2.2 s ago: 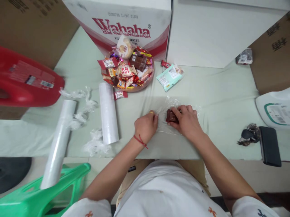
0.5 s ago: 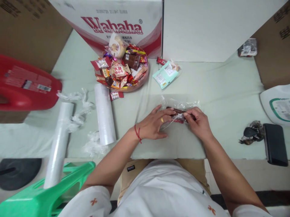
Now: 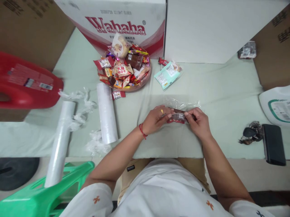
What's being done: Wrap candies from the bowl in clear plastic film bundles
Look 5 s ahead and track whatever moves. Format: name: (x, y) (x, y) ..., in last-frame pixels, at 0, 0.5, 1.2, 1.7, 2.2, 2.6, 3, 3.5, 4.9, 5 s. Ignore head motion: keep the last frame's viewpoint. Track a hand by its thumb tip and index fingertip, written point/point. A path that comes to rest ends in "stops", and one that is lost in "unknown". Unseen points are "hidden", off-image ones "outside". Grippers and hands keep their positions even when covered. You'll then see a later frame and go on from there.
clear plastic film sheet: (179, 112) (178, 111) (180, 113) (180, 113) (174, 113) (174, 115) (174, 116) (175, 117) (175, 114) (171, 116)
left hand: (171, 115)/(174, 115) (166, 109)/(164, 114) (169, 115)/(180, 114) (169, 114)/(179, 110) (170, 115)/(175, 113) (171, 115)/(157, 89) (165, 113)/(167, 116) (154, 123)/(163, 123) (169, 127)/(180, 125) (155, 119)/(162, 117)
right hand: (186, 113)/(187, 118) (184, 113)/(189, 121) (200, 106)/(200, 108) (175, 100)/(177, 102) (178, 112)/(176, 112) (177, 116)/(174, 115) (179, 118)/(176, 117) (187, 125)/(182, 117) (177, 117)/(175, 111) (175, 124)/(175, 111)

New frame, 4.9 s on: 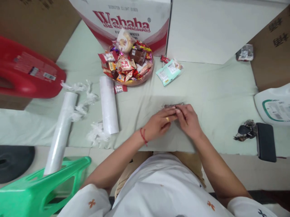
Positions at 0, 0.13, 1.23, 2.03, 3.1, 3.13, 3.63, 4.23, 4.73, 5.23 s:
brown and cream snack packet: (174, 109) (172, 111) (172, 109) (170, 113) (173, 114) (173, 114) (172, 115) (172, 113) (170, 113) (172, 120)
clear plastic film sheet: (174, 108) (170, 111) (171, 111) (168, 117) (173, 116) (173, 116) (171, 116) (173, 113) (170, 113) (172, 120)
left hand: (168, 121)/(178, 119) (154, 113)/(161, 111) (163, 116)/(160, 107) (161, 118)/(159, 111) (173, 117)/(172, 117) (173, 117)/(172, 115) (170, 111)/(172, 108) (167, 106)/(168, 106) (154, 113)/(157, 112) (171, 125)/(167, 126)
right hand: (175, 112)/(173, 107) (173, 118)/(174, 106) (189, 103)/(192, 97) (169, 123)/(170, 109) (177, 125)/(169, 110) (177, 125)/(169, 110) (174, 116)/(172, 106) (176, 123)/(173, 110) (169, 127)/(167, 113) (185, 124)/(177, 118)

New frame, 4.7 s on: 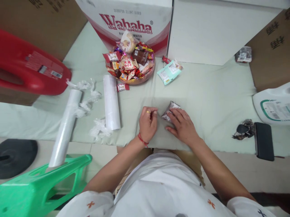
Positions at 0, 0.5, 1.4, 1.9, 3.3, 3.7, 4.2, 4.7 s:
brown and cream snack packet: (171, 112) (173, 118) (255, 42) stops
clear plastic film sheet: (171, 112) (173, 118) (255, 42) stops
clear plastic film sheet: (101, 132) (101, 132) (101, 132) (101, 132) (102, 131) (151, 135) (164, 132) (171, 135)
left hand: (155, 111)/(158, 110) (172, 121)/(168, 123) (162, 132)/(164, 132) (119, 108)/(124, 105) (85, 139)/(77, 141) (145, 142)/(145, 138) (152, 136)/(148, 135) (149, 132)/(152, 134)
right hand: (169, 125)/(168, 111) (184, 120)/(177, 115) unknown

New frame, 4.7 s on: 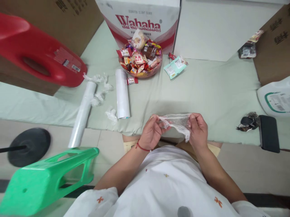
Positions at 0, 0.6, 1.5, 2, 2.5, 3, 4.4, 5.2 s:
clear plastic film sheet: (176, 123) (187, 119) (192, 123) (194, 130) (189, 125) (186, 123) (174, 117) (175, 123)
left hand: (157, 116)/(159, 120) (175, 121)/(168, 124) (171, 135)/(168, 140) (179, 113)/(190, 129) (176, 113)/(174, 122) (175, 116)/(167, 124) (154, 104)/(155, 114) (161, 106)/(159, 113)
right hand: (192, 115)/(189, 119) (208, 114)/(206, 118) (216, 106)/(214, 110) (213, 106)/(209, 111) (209, 111)/(204, 114) (206, 107)/(200, 110) (176, 127)/(176, 123) (203, 120)/(200, 121)

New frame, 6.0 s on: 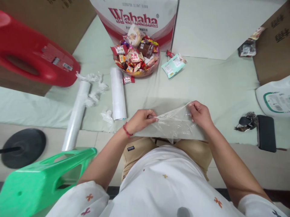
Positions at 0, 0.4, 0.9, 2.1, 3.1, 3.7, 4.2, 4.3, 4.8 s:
clear plastic film sheet: (174, 122) (172, 119) (176, 118) (181, 127) (172, 112) (173, 111) (178, 112) (178, 112) (175, 115)
left hand: (158, 119)/(155, 121) (150, 112)/(149, 124) (164, 126)/(161, 132) (168, 118)/(169, 123) (156, 105)/(155, 110) (153, 106)/(148, 101) (177, 116)/(180, 117) (177, 109)/(180, 110) (174, 104)/(176, 99)
right hand: (188, 104)/(188, 109) (193, 104)/(192, 110) (196, 104)/(194, 110) (195, 105)/(194, 110) (172, 101)/(176, 102) (167, 132)/(162, 132) (163, 131)/(158, 123) (164, 132)/(160, 126) (171, 147)/(167, 148)

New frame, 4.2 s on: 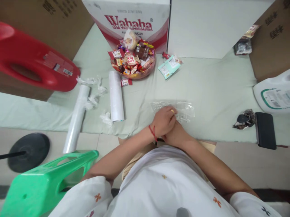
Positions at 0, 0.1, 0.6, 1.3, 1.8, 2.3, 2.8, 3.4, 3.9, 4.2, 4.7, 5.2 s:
clear plastic film sheet: (176, 112) (176, 112) (172, 115) (173, 116) (174, 116) (178, 116) (180, 114) (176, 113) (176, 108) (174, 106) (177, 106) (174, 105)
left hand: (174, 115)/(178, 117) (174, 108)/(177, 110) (171, 104)/(174, 99) (173, 105)/(173, 96) (173, 105)/(173, 96) (174, 106)/(174, 97) (177, 110)/(175, 97) (161, 99)/(163, 101) (161, 101)/(165, 99) (169, 103)/(173, 97) (169, 100)/(171, 95) (167, 102)/(167, 92)
right hand: (161, 131)/(156, 124) (162, 132)/(159, 127) (169, 147)/(165, 148) (192, 105)/(192, 108) (189, 105)/(190, 108) (196, 108)/(198, 111) (189, 93)/(189, 92) (176, 91)/(180, 91) (179, 84)/(181, 85) (187, 82)/(186, 82) (172, 131)/(168, 129) (166, 137)/(163, 126)

